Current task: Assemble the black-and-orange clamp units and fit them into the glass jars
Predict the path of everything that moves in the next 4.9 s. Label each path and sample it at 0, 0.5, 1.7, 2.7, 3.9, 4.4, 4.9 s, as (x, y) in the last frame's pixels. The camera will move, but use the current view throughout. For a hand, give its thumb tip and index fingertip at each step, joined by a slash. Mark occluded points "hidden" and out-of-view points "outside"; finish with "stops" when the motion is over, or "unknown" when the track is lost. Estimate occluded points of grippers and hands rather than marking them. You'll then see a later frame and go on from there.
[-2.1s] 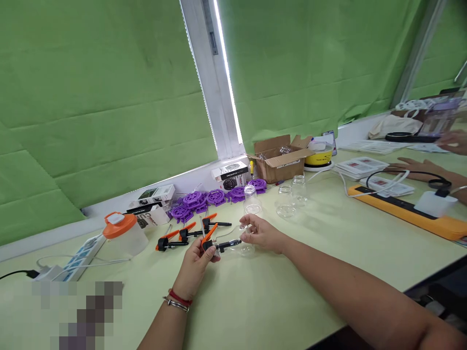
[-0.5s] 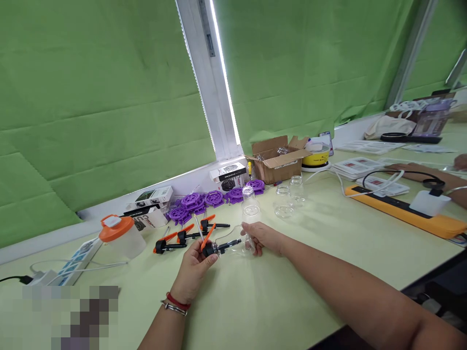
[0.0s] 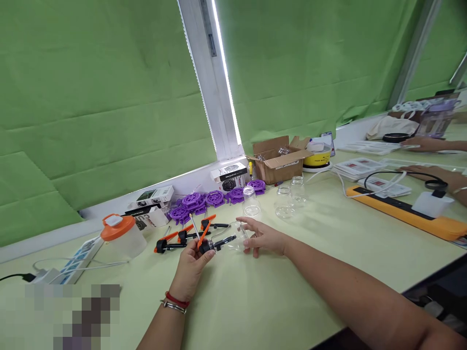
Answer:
right hand: (244, 243)/(238, 219) (243, 231)/(237, 226) (243, 227)/(244, 240) (247, 246)/(238, 222) (245, 242)/(236, 222) (242, 231)/(236, 231) (244, 237)/(237, 220)

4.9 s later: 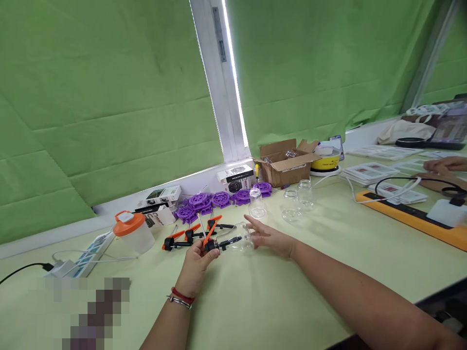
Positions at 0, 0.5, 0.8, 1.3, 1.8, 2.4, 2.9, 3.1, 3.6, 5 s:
black-and-orange pump unit: (215, 244) (216, 247) (216, 248) (215, 245) (215, 246) (215, 246) (216, 247) (216, 246) (216, 244) (232, 196)
clear glass jar: (241, 238) (244, 241) (244, 242) (242, 239) (242, 240) (243, 240) (243, 241) (243, 241) (243, 240) (235, 214)
left hand: (220, 249)/(216, 242) (222, 252)/(217, 242) (222, 252)/(218, 242) (219, 250)/(214, 242) (220, 252)/(215, 243) (221, 251)/(216, 242) (221, 252)/(217, 242) (222, 252)/(217, 243) (222, 250)/(216, 243) (211, 243)/(205, 234)
right hand: (251, 238)/(243, 221) (250, 239)/(242, 226) (250, 228)/(245, 242) (252, 247)/(243, 222) (250, 243)/(244, 226) (248, 238)/(244, 229) (249, 236)/(245, 230) (249, 236)/(244, 231) (248, 233)/(244, 225) (236, 222)/(241, 204)

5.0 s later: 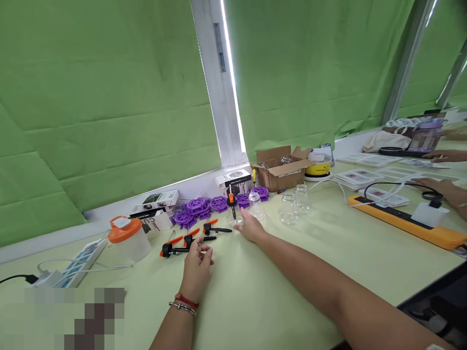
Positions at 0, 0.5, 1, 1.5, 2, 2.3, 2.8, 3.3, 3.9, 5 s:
black-and-orange pump unit: (211, 228) (211, 229) (209, 249) (212, 248) (212, 248) (208, 246) (216, 249) (220, 250) (220, 255) (218, 254)
clear glass jar: (256, 206) (256, 206) (256, 206) (256, 208) (258, 202) (252, 221) (244, 242) (247, 245) stops
left hand: (213, 247)/(205, 238) (214, 248)/(207, 242) (213, 244)/(211, 248) (217, 245)/(214, 251) (214, 244)/(213, 251) (210, 242)/(210, 249) (218, 244)/(220, 250) (222, 246)/(223, 252) (215, 242)/(220, 253) (218, 243)/(218, 252)
right hand: (236, 226)/(240, 208) (225, 237)/(221, 230) (231, 253)/(228, 250) (251, 220)/(263, 202) (254, 217)/(266, 197) (270, 231)/(255, 209) (260, 252)/(240, 229) (258, 254)/(239, 232) (254, 265)/(240, 234) (253, 252)/(242, 229)

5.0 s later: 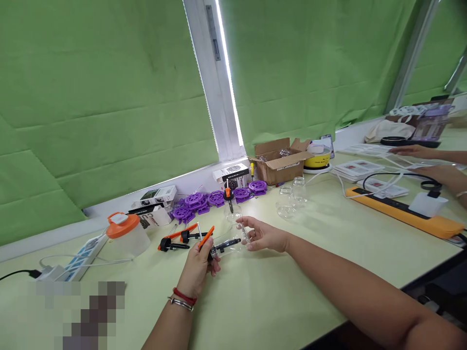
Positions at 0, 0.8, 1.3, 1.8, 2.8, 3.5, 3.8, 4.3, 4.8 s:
right hand: (248, 246)/(238, 223) (248, 243)/(237, 219) (245, 228)/(241, 232) (244, 226)/(243, 238) (244, 230)/(240, 232) (244, 228)/(239, 237) (244, 241)/(235, 228) (247, 246)/(237, 223) (243, 228)/(239, 234)

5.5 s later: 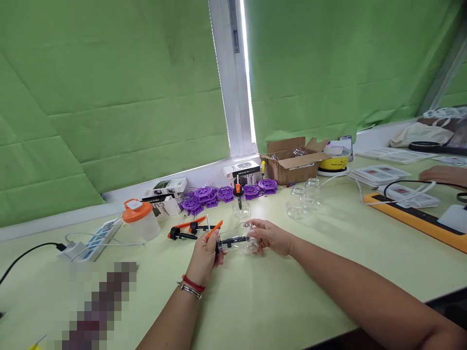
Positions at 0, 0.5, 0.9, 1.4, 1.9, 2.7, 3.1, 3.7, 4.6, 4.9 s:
black-and-orange pump unit: (220, 243) (221, 242) (220, 241) (266, 186) (263, 190) stops
black-and-orange pump unit: (196, 227) (196, 227) (196, 227) (198, 226) (202, 228) (215, 240) (216, 242) (214, 238) (221, 236) (221, 237)
clear glass jar: (247, 239) (246, 238) (245, 238) (264, 204) stops
clear glass jar: (296, 203) (296, 203) (296, 203) (296, 203) (296, 203) (294, 201) (294, 200) (291, 188) (246, 230) (247, 231)
left hand: (218, 229)/(220, 241) (218, 229)/(220, 240) (221, 231)/(220, 238) (194, 230)/(193, 219) (197, 234)/(202, 226) (215, 236)/(207, 231) (221, 249)/(214, 232) (220, 245)/(215, 233) (228, 245)/(221, 228) (229, 246)/(222, 230)
right hand: (249, 233)/(245, 228) (249, 232)/(243, 226) (249, 255)/(235, 227) (258, 211)/(269, 193) (262, 213)/(269, 197) (272, 199)/(281, 184) (284, 204)/(306, 192) (281, 201)/(298, 187) (261, 235)/(242, 221) (258, 239)/(243, 223)

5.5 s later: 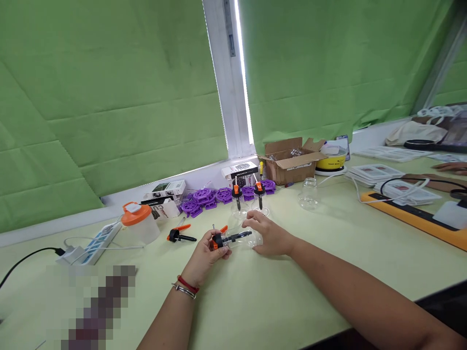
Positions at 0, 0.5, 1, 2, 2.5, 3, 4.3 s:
left hand: (229, 247)/(223, 234) (222, 236)/(224, 234) (219, 234)/(224, 234) (224, 238)/(225, 233) (227, 240)/(226, 234) (224, 238)/(223, 230) (221, 236)/(221, 231)
right hand: (258, 246)/(244, 229) (257, 247)/(242, 228) (253, 250)/(244, 218) (251, 244)/(245, 219) (252, 220)/(245, 221) (252, 227)/(246, 217) (253, 224)/(245, 218)

